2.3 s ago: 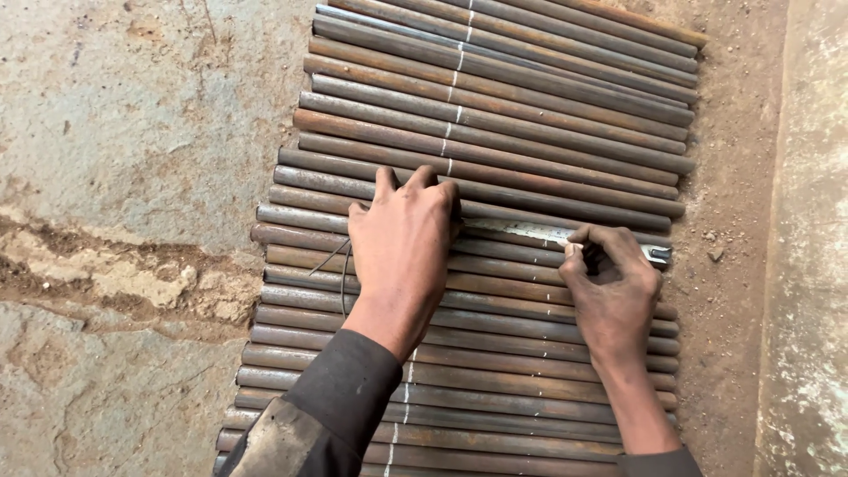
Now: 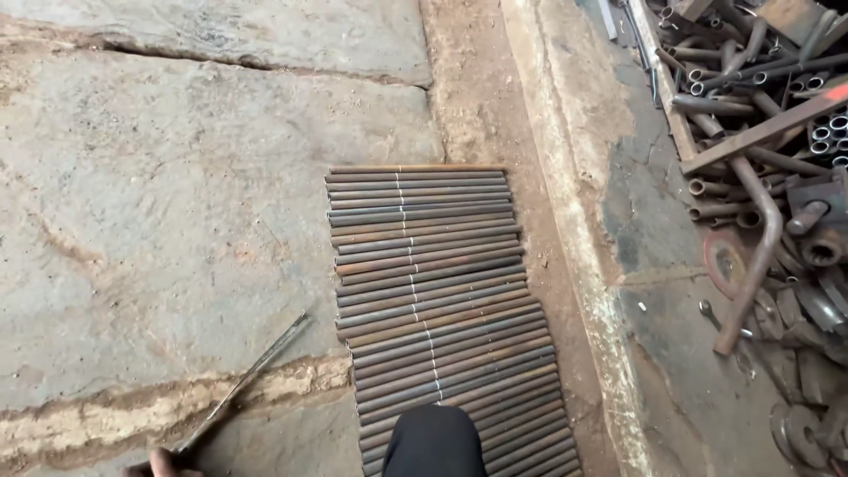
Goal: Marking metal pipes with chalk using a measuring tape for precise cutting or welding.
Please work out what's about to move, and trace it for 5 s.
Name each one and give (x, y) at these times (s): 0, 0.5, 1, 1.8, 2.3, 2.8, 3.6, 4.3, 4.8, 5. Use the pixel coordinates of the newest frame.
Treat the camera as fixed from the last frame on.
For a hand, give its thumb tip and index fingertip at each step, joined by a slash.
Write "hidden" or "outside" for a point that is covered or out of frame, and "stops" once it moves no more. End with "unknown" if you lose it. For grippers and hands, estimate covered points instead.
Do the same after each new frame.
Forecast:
measuring tape: hidden hidden (212, 423) (472, 271) (464, 278) (461, 277) (456, 277) (464, 272) stops
small white chalk piece: hidden hidden hidden (526, 256) (516, 262) (507, 263) (473, 278) (497, 310) (492, 316) (491, 315)

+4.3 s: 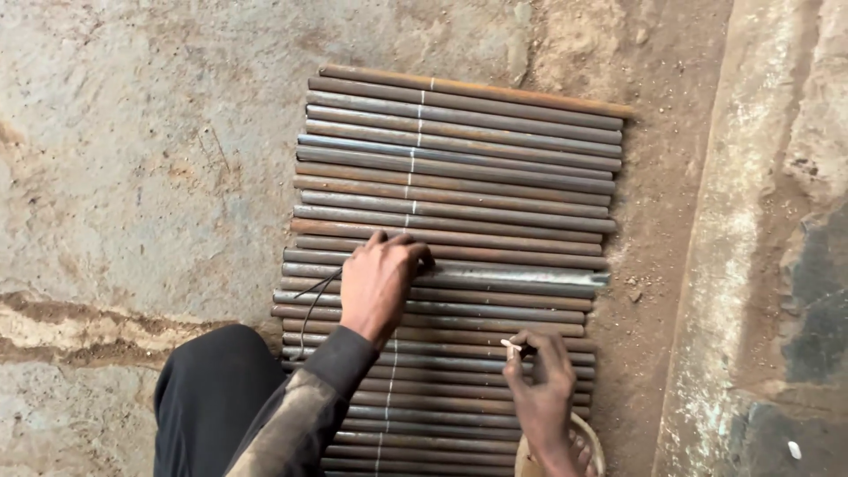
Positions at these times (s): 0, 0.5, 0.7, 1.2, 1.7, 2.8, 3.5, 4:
measuring tape: (477, 273) (477, 264) (477, 263) (471, 259) (466, 256) (485, 251) (482, 253) (476, 247)
small white chalk piece: (510, 344) (504, 345) (502, 343) (515, 273) (499, 264) (508, 355) (520, 316) (510, 257)
left hand: (415, 264)/(422, 263) (421, 250)/(426, 252) (417, 250)/(426, 250) (407, 253)/(415, 246) (403, 256)/(414, 243) (439, 241)/(430, 241) (428, 241)/(426, 242) (416, 243)/(420, 240)
right hand: (509, 349)/(511, 340) (505, 355)/(505, 345) (500, 352)/(503, 342) (515, 281)/(518, 275) (499, 267)/(502, 261) (510, 363)/(511, 350) (521, 324)/(522, 318) (511, 262)/(514, 253)

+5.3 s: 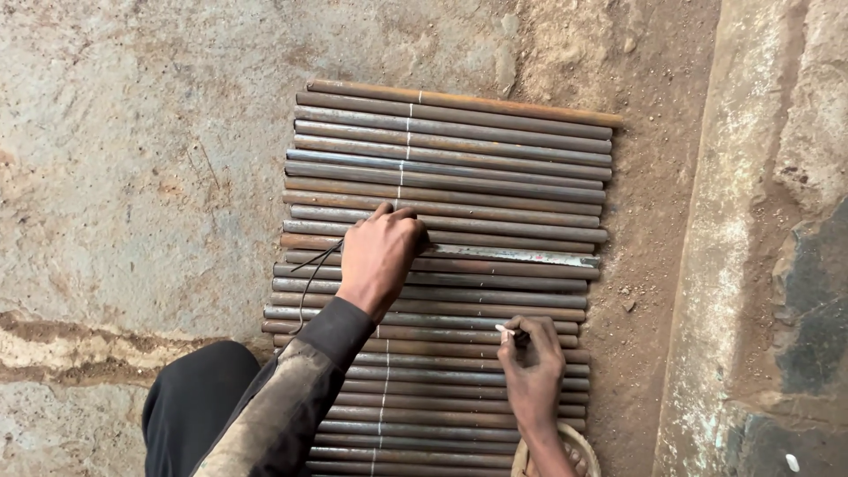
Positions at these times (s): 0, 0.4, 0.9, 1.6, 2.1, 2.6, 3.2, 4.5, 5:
measuring tape: (472, 252) (466, 247) (459, 243) (464, 247) (475, 241) (470, 236) (465, 233) (477, 230) (474, 228)
small white chalk piece: (505, 330) (504, 273) (496, 253) (519, 314) (513, 334) (508, 261) (495, 243) (514, 325) (509, 239)
left hand: (422, 240)/(414, 242) (404, 242)/(410, 235) (401, 242)/(405, 235) (415, 238)/(409, 238) (432, 235)/(416, 234) (407, 231)/(412, 225) (408, 231)/(410, 224) (434, 226)/(418, 227) (418, 223)/(418, 219)
right hand: (503, 339)/(503, 329) (504, 281)/(505, 274) (496, 256)/(497, 248) (521, 320)/(523, 312) (511, 344)/(512, 333) (510, 267)/(513, 261) (497, 248)/(498, 237) (515, 336)/(516, 321) (505, 246)/(508, 238)

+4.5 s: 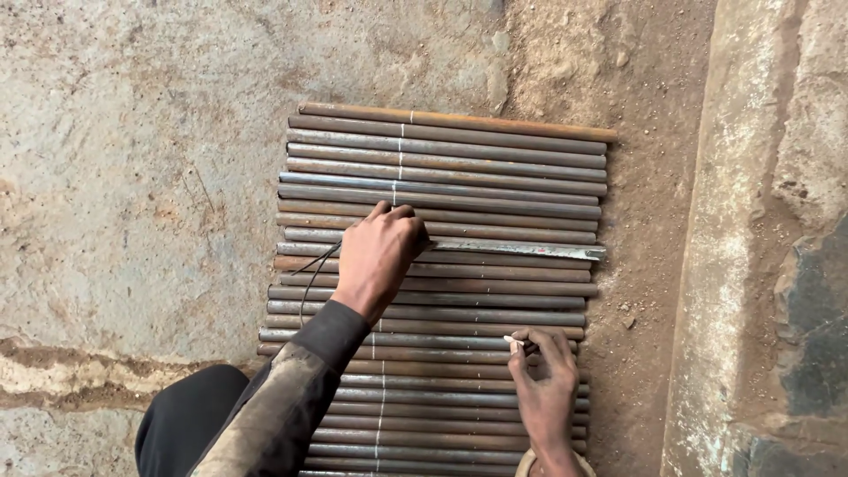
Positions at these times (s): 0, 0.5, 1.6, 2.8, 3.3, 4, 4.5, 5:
measuring tape: (472, 245) (469, 243) (477, 235) (465, 230) (463, 230) (474, 227) (474, 219) (469, 218)
small white chalk piece: (513, 341) (506, 253) (528, 322) (502, 238) (494, 242) (509, 355) (506, 268) (503, 229)
left hand: (428, 241)/(412, 242) (412, 239)/(412, 235) (427, 233)/(416, 230) (404, 225)/(407, 222) (405, 224)/(407, 221) (431, 220)/(414, 219) (421, 215)/(413, 211) (406, 218)/(411, 206)
right hand: (514, 351)/(515, 337) (501, 260)/(504, 251) (526, 334)/(530, 321) (500, 245)/(502, 235) (497, 245)/(499, 231) (513, 364)/(515, 349) (509, 277)/(512, 268) (503, 235)/(505, 226)

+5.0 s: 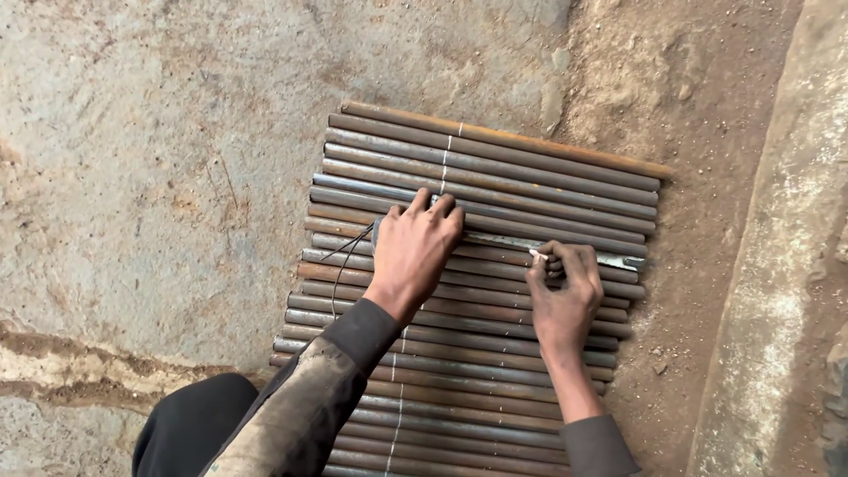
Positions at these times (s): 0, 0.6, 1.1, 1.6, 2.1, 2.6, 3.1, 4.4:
measuring tape: (506, 241) (506, 242) (526, 236) (513, 236) (514, 236) (513, 233) (513, 228) (383, 163)
small white chalk piece: (538, 254) (553, 276) (543, 367) (562, 340) (553, 249) (548, 246) (592, 293) (525, 269)
left hand: (440, 233)/(446, 221) (439, 231)/(444, 223) (481, 229)/(463, 220) (471, 227)/(453, 219) (450, 224)/(451, 219) (445, 224)/(450, 219) (435, 238)/(455, 203) (383, 211)/(390, 220)
right hand: (537, 261)/(541, 253) (547, 283)/(555, 273) (542, 379)/(546, 364) (561, 350)/(566, 338) (551, 257)/(555, 246) (545, 253)/(547, 241) (586, 305)/(592, 294) (533, 274)/(531, 261)

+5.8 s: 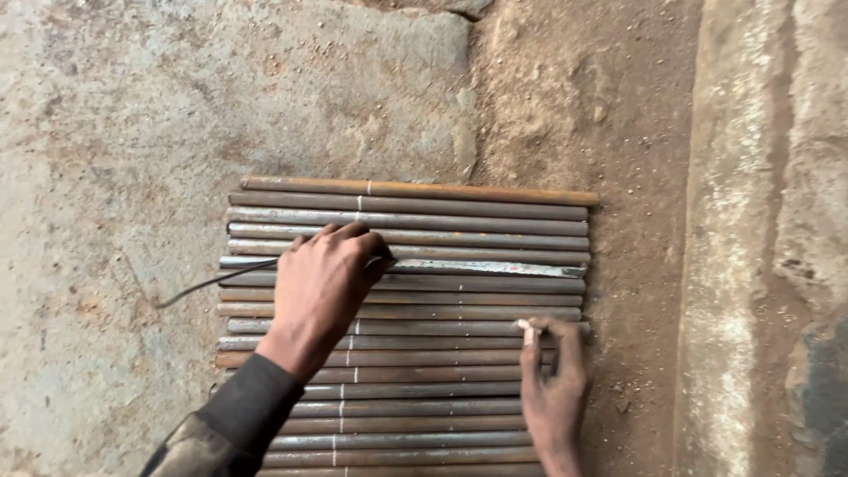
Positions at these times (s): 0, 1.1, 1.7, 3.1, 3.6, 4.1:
measuring tape: (437, 265) (420, 265) (420, 264) (448, 253) (444, 253) (441, 253)
small white chalk piece: (526, 326) (462, 273) (487, 313) (484, 343) (485, 266) (477, 267)
left hand: (391, 262)/(376, 260) (371, 265)/(359, 260) (376, 264)/(359, 259) (408, 251)/(389, 248) (393, 252)/(384, 243) (386, 251)/(383, 243)
right hand: (529, 338)/(531, 328) (461, 275)/(462, 259) (493, 325)/(492, 312) (488, 351)/(494, 344) (486, 271)/(488, 260) (478, 272)/(482, 257)

